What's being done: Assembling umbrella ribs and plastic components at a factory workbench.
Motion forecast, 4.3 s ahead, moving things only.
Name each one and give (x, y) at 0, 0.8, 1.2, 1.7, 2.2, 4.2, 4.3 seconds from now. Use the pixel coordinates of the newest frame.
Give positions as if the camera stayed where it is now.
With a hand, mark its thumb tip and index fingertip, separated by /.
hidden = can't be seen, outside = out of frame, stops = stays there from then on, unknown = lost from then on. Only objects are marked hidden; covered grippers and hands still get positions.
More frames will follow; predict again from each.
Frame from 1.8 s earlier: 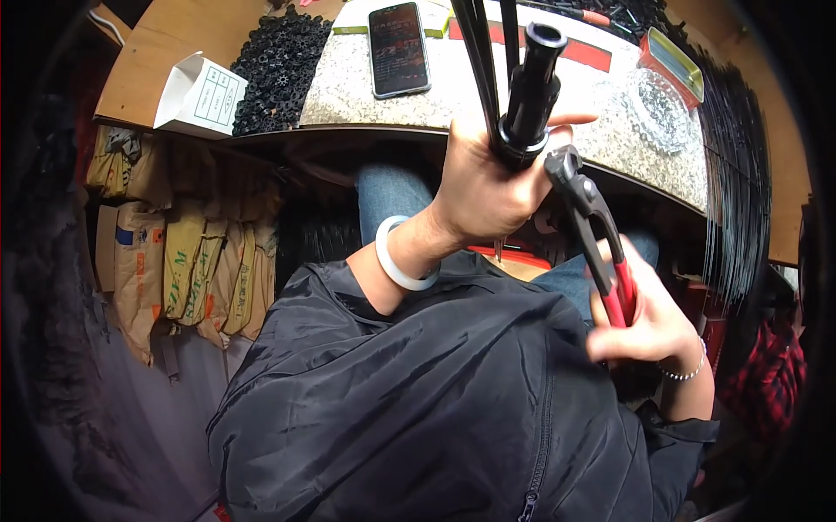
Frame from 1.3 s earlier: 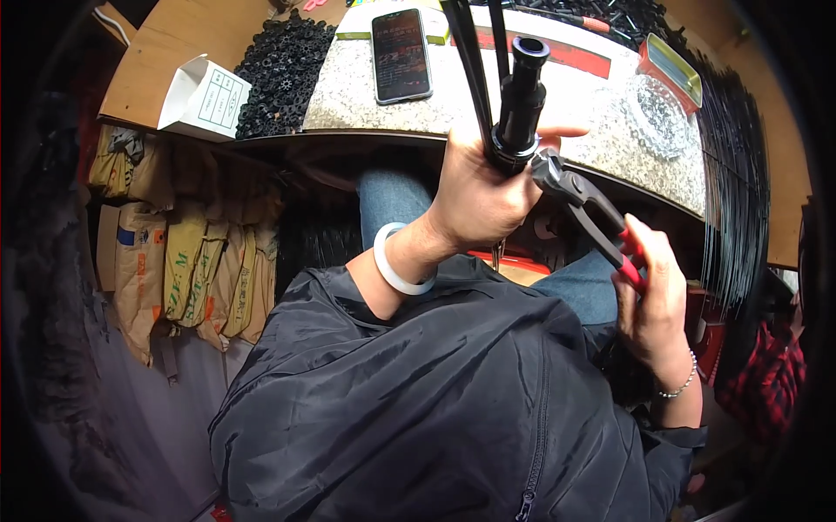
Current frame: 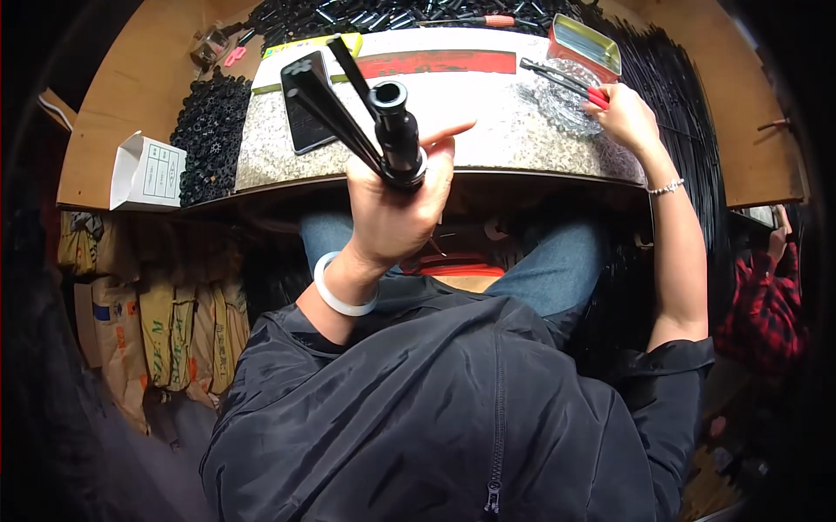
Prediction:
black umbrella rib bundle with runner: (397, 159) (422, 151) (435, 158) (458, 174) (442, 177) (396, 145) (395, 144)
red-handled pincers: (572, 84) (550, 82) (628, 69) (504, 244) (512, 323) (504, 195) (503, 194)
left hand: (446, 151)/(460, 123) (460, 143)/(482, 123) (473, 151)/(492, 132) (496, 174)/(502, 161) (487, 180)/(498, 145) (443, 144)/(466, 95) (447, 144)/(470, 93)
right hand: (584, 103)/(598, 101) (572, 99)/(581, 98) (581, 81)/(570, 94) (519, 160)/(518, 139) (468, 205)/(484, 177) (534, 232)/(519, 226) (531, 235)/(515, 224)

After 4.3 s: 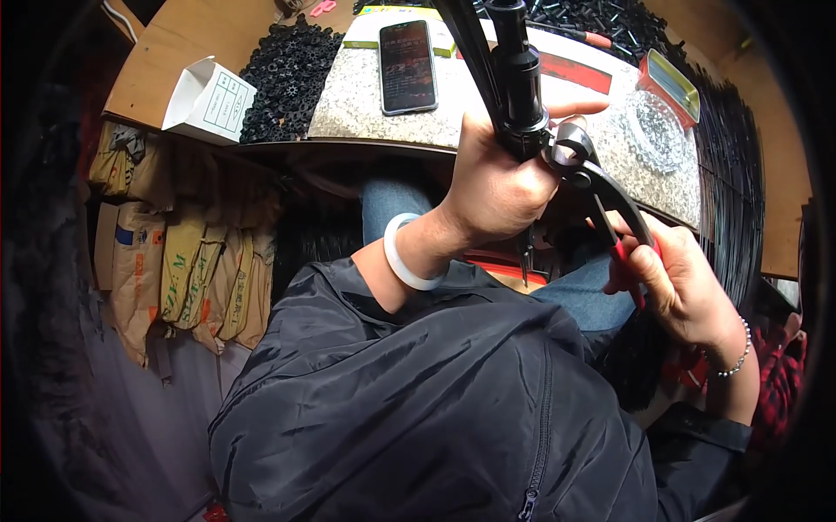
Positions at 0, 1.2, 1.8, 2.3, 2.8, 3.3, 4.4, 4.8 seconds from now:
black umbrella rib bundle with runner: (517, 128) (540, 231) (578, 248) (605, 204) (584, 198) (580, 201) (577, 206) (599, 211)
red-handled pincers: (606, 202) (611, 159) stops
small black plastic notch cap: hidden hidden hidden hidden (577, 9) (624, 34) (643, 106) (650, 126)
left hand: (568, 142)/(595, 103) (443, 156)/(495, 196) (313, 120)/(309, 117) (288, 96)/(292, 87) outside (600, 16)/(629, 10) (632, 124)/(654, 83) (631, 142)/(652, 108)
right hand: (623, 246)/(604, 233) (663, 353)/(663, 221) (563, 232)/(576, 235) (585, 215)/(572, 219) (565, 214)/(556, 219) (563, 224)/(549, 223) (561, 216)/(550, 214) (640, 193)/(605, 168)

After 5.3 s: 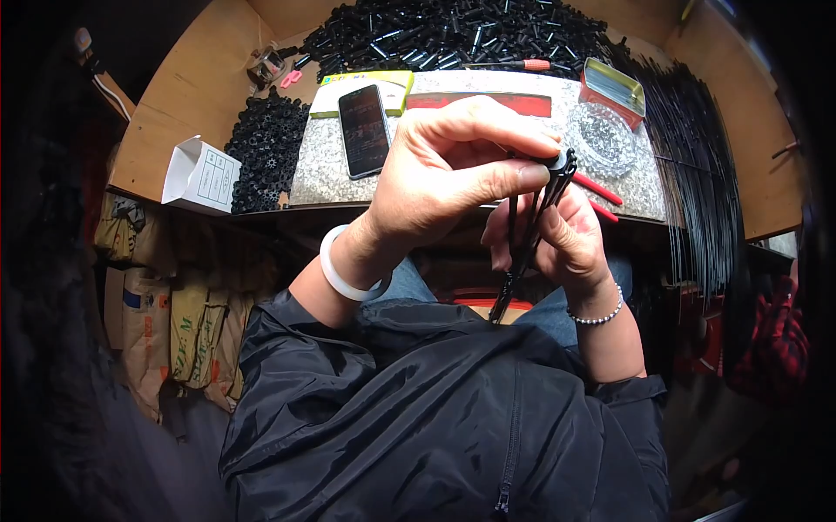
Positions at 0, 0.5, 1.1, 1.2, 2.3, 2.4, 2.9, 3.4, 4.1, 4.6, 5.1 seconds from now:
black umbrella rib bundle with runner: (528, 235) (544, 224) (530, 235) (527, 241) (506, 176) (504, 175) (481, 209) (484, 205) (487, 208) (435, 189) (438, 168)
red-handled pincers: (592, 194) (592, 194) (592, 194) (592, 194) (592, 194) (592, 194) (592, 194) (592, 194) (592, 194) (557, 177) (585, 186)
small black plastic notch cap: (555, 159) (566, 141) (545, 153) (546, 159) (514, 146) (510, 150) (489, 186) (489, 185) (494, 187) (437, 169) (440, 146)
left hand: (530, 177)/(547, 139) (538, 161)/(535, 61) (537, 173)/(547, 118) (541, 184)/(558, 143) (521, 163)/(528, 65) (524, 170)/(498, 59) (515, 179)/(530, 155) (513, 162)/(528, 143) (511, 168)/(526, 150) (471, 144)/(504, 134) (465, 129)/(488, 117)
right hand: (551, 207)/(514, 189) (539, 202)/(551, 198) (539, 216)/(546, 203) (536, 214)/(549, 191) (492, 193)/(491, 178) (490, 199)/(489, 188) (518, 222)/(558, 133) (505, 219)/(518, 221) (508, 226)/(522, 213) (565, 189)/(575, 180) (597, 243)/(595, 205)

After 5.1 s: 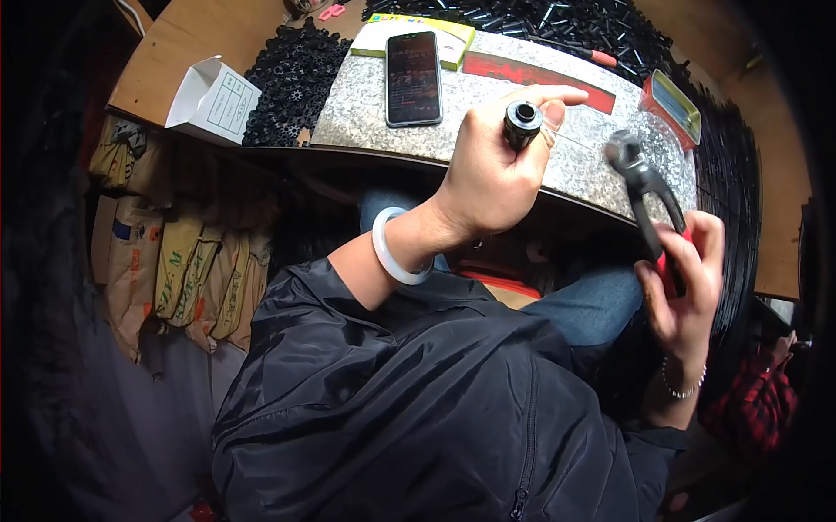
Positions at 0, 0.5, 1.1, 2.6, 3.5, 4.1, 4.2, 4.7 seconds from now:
black umbrella rib bundle with runner: (516, 138) (531, 143) (536, 186) (510, 183) (557, 206) (547, 211) (557, 213) (560, 211)
red-handled pincers: (650, 202) (629, 200) (606, 271) (657, 142) (688, 297) (665, 321) (643, 344) (592, 342)
small black plastic notch cap: (525, 115) (540, 121) (545, 165) (513, 163) (567, 188) (557, 191) (567, 194) (570, 192)
left hand: (562, 106)/(582, 101) (576, 120)/(591, 122) (598, 159)/(615, 156) (566, 150)/(590, 142) (616, 188)/(621, 192) (611, 189)/(619, 195) (616, 191)/(629, 163) (627, 217)/(624, 147)
right hand: (647, 262)/(659, 226) (655, 257)/(679, 260) (621, 410)/(590, 345) (666, 169)/(677, 172) (629, 202)/(640, 194) (632, 205)/(644, 201) (609, 217)/(627, 207) (571, 208)/(593, 202)

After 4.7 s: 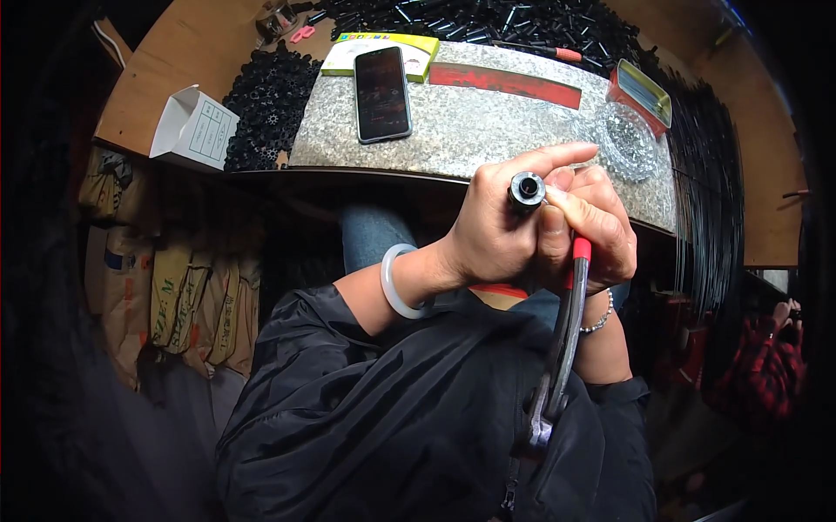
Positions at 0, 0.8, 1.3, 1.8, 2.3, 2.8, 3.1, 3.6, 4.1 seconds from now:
black umbrella rib bundle with runner: (520, 207) (516, 200) (516, 206) (467, 161) (493, 173) (486, 166) (488, 154) (523, 148) (554, 143)
red-handled pincers: (566, 333) (578, 331) (569, 342) (616, 176) (587, 218) (586, 223) (596, 204) (606, 184) (589, 164)
small black plastic notch cap: (528, 188) (522, 177) (524, 187) (463, 136) (498, 148) (493, 142) (492, 129) (534, 118) hidden
left hand: (584, 204)/(581, 138) (558, 206)/(578, 150) (578, 205)/(577, 138) (514, 126)/(541, 122) (531, 159)/(544, 159) (534, 126)/(556, 137) (542, 119)/(568, 143) (576, 143)/(592, 131) (523, 202)/(515, 153)
right hand: (530, 204)/(550, 195) (540, 220)/(552, 177) (524, 229)/(546, 194) (602, 243)/(577, 203) (605, 284)/(586, 229) (606, 275)/(602, 297) (615, 261)/(621, 270) (613, 207)/(611, 182) (593, 186)/(609, 165)

